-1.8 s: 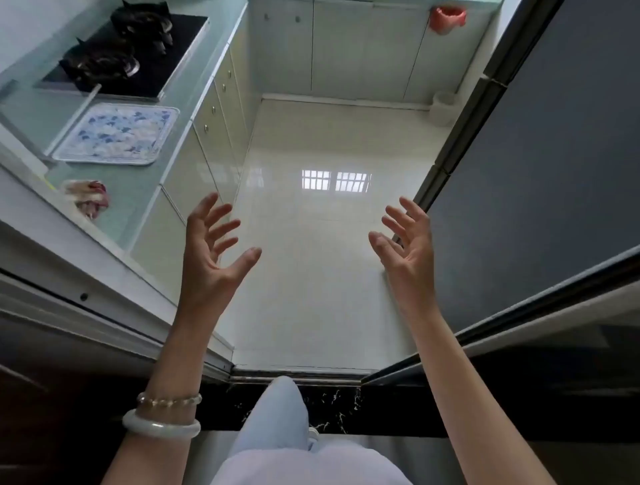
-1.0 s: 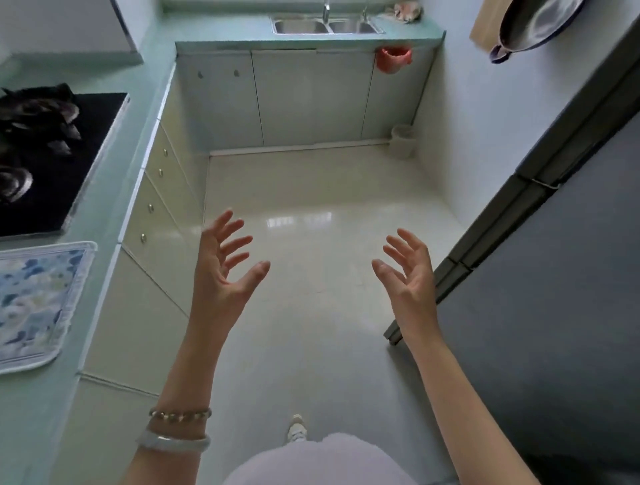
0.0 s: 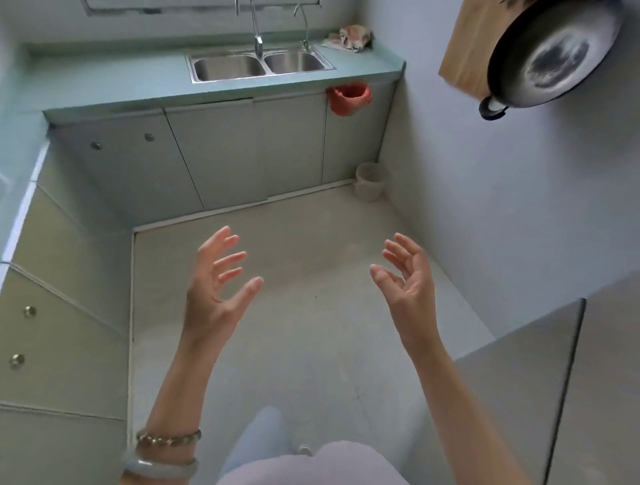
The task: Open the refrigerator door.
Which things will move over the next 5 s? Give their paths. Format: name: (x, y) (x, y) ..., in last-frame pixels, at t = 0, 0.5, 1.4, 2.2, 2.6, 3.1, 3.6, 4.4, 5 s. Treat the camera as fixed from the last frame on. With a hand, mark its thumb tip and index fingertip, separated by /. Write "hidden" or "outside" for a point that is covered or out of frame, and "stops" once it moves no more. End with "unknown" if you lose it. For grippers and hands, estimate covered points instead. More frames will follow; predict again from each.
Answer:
left hand: (261, 279)/(232, 228) (322, 138)/(317, 103) (470, 90)/(486, 69) (583, 118)/(627, 100) (603, 119)/outside (614, 125)/outside outside outside outside
right hand: (373, 266)/(392, 235) (393, 159)/(415, 144) (509, 131)/(536, 131) (584, 157)/(616, 174) (585, 140)/(614, 148) (585, 148)/(613, 148) outside outside outside

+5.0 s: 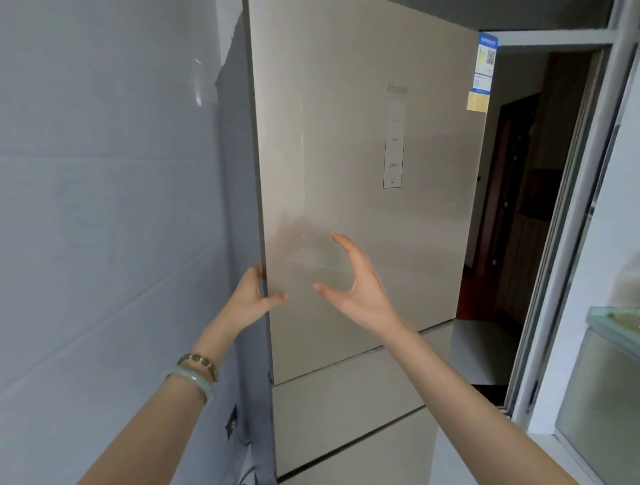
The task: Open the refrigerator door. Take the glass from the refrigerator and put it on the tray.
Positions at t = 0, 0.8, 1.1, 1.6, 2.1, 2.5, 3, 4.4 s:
beige upper refrigerator door: (370, 185) (426, 238) (508, 245) (624, 261) (614, 240) (607, 233) (588, 222) (583, 214)
left hand: (287, 295)/(269, 272) (387, 389)/(350, 309) (490, 448)/(445, 340) outside/(619, 373) (628, 468)/(601, 371) (607, 438)/(580, 356) (591, 420)/(583, 353) (621, 422)/(619, 353)
right hand: (316, 284)/(332, 235) (387, 346)/(425, 272) (482, 370)/(557, 292) outside outside outside outside (626, 359)/outside

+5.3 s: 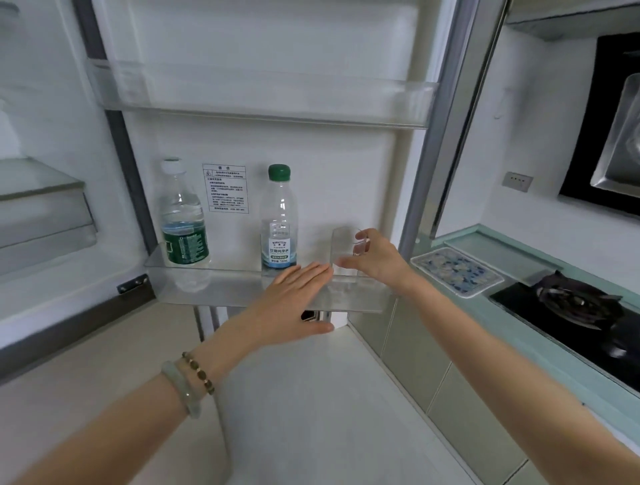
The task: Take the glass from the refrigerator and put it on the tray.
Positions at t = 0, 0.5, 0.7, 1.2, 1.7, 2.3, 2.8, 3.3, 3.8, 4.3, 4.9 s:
clear drinking glass: (346, 260) (360, 240) (359, 235) (357, 233) (359, 224) (406, 193) (484, 212) (544, 228) (562, 210) (537, 207) (500, 192)
left hand: (337, 322)/(334, 264) (353, 287)/(341, 242) (353, 282)/(343, 239) (350, 278)/(347, 239) (345, 273)/(346, 244) (351, 231)/(361, 239) (419, 234)/(446, 256) (478, 249)/(501, 268) (500, 233)/(519, 247) (498, 229)/(508, 240) (479, 212)/(485, 222)
right hand: (337, 260)/(355, 239) (339, 240)/(351, 218) (340, 238)/(349, 215) (338, 239)/(343, 219) (339, 231)/(345, 209) (381, 199)/(384, 173) (455, 219)/(463, 192) (522, 238)/(534, 214) (540, 221)/(548, 202) (523, 219)/(528, 203) (490, 201)/(502, 191)

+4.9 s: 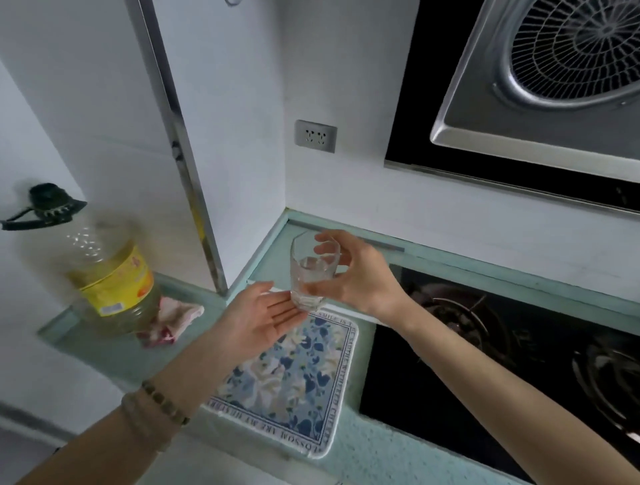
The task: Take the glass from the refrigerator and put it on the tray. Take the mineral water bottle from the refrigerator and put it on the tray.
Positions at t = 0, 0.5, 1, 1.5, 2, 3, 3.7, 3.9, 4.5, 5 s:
clear drinking glass: (313, 270) (261, 292) (239, 312) (236, 325) (242, 324) (236, 324) (236, 324) hidden hidden hidden
left hand: (280, 284)/(302, 298) (237, 320)/(256, 319) (217, 331)/(233, 335) (221, 338)/(232, 340) (227, 327)/(227, 329) (211, 244)/(216, 185) (267, 278)/(306, 206) (300, 310)/(345, 237) (436, 454)/(519, 382) outside
right hand: (298, 289)/(313, 237) (251, 312)/(262, 270) (226, 331)/(242, 298) (219, 339)/(241, 310) (225, 336)/(249, 311) (246, 251)/(300, 206) (328, 306)/(407, 285) (356, 346)/(448, 338) outside unknown

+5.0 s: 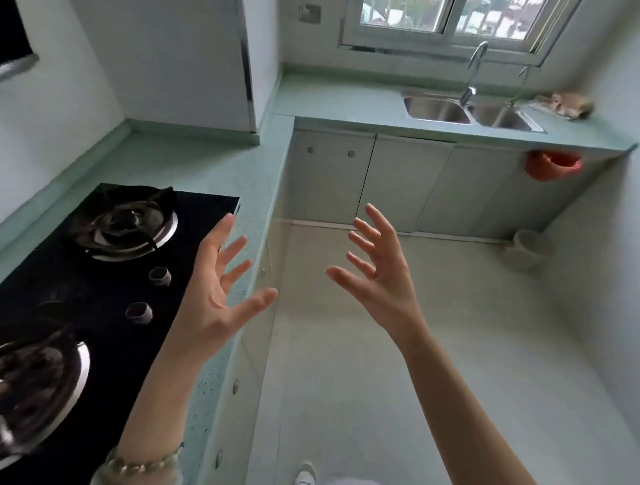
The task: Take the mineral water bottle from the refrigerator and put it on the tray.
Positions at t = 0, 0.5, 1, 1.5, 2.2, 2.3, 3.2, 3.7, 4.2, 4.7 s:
left hand: (277, 291)/(237, 214) (362, 194)/(346, 147) (421, 139)/(428, 102) (513, 135)/(527, 108) outside outside outside outside outside unknown
right hand: (326, 273)/(364, 208) (405, 207)/(444, 169) (458, 154)/(502, 130) (542, 156)/(593, 144) outside outside outside outside outside unknown

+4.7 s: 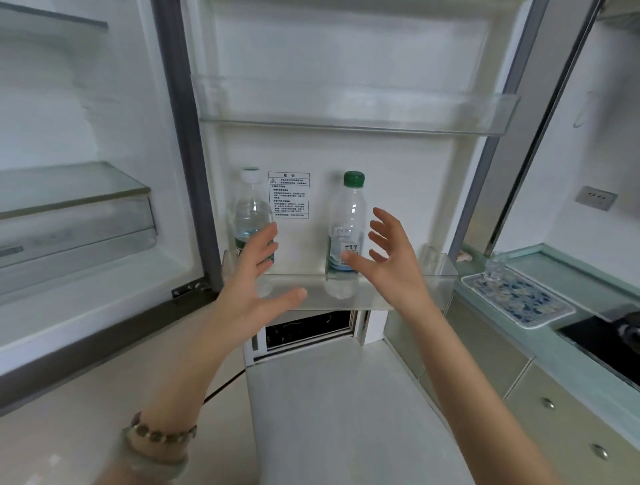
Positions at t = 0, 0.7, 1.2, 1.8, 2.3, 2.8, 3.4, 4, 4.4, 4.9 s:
green-capped mineral water bottle: (346, 235) (346, 236) (348, 207) (391, 196) (475, 297) (595, 323) outside (612, 249) (588, 239) (551, 257)
left hand: (306, 293)/(280, 225) (322, 269)/(306, 222) (326, 264)/(305, 222) (329, 242)/(367, 272) (402, 319)/(439, 362) (494, 333)/(531, 383) (564, 297)/(601, 331) (547, 266)/(569, 289) (540, 255)/(558, 273) (520, 270)/(528, 285)
right hand: (341, 254)/(370, 208) (326, 238)/(350, 211) (328, 216)/(355, 181) (366, 217)/(402, 162) (443, 309)/(485, 263) (562, 328)/(611, 293) (639, 286)/outside (598, 255)/(616, 235) (576, 245)/(594, 226) (544, 261)/(554, 247)

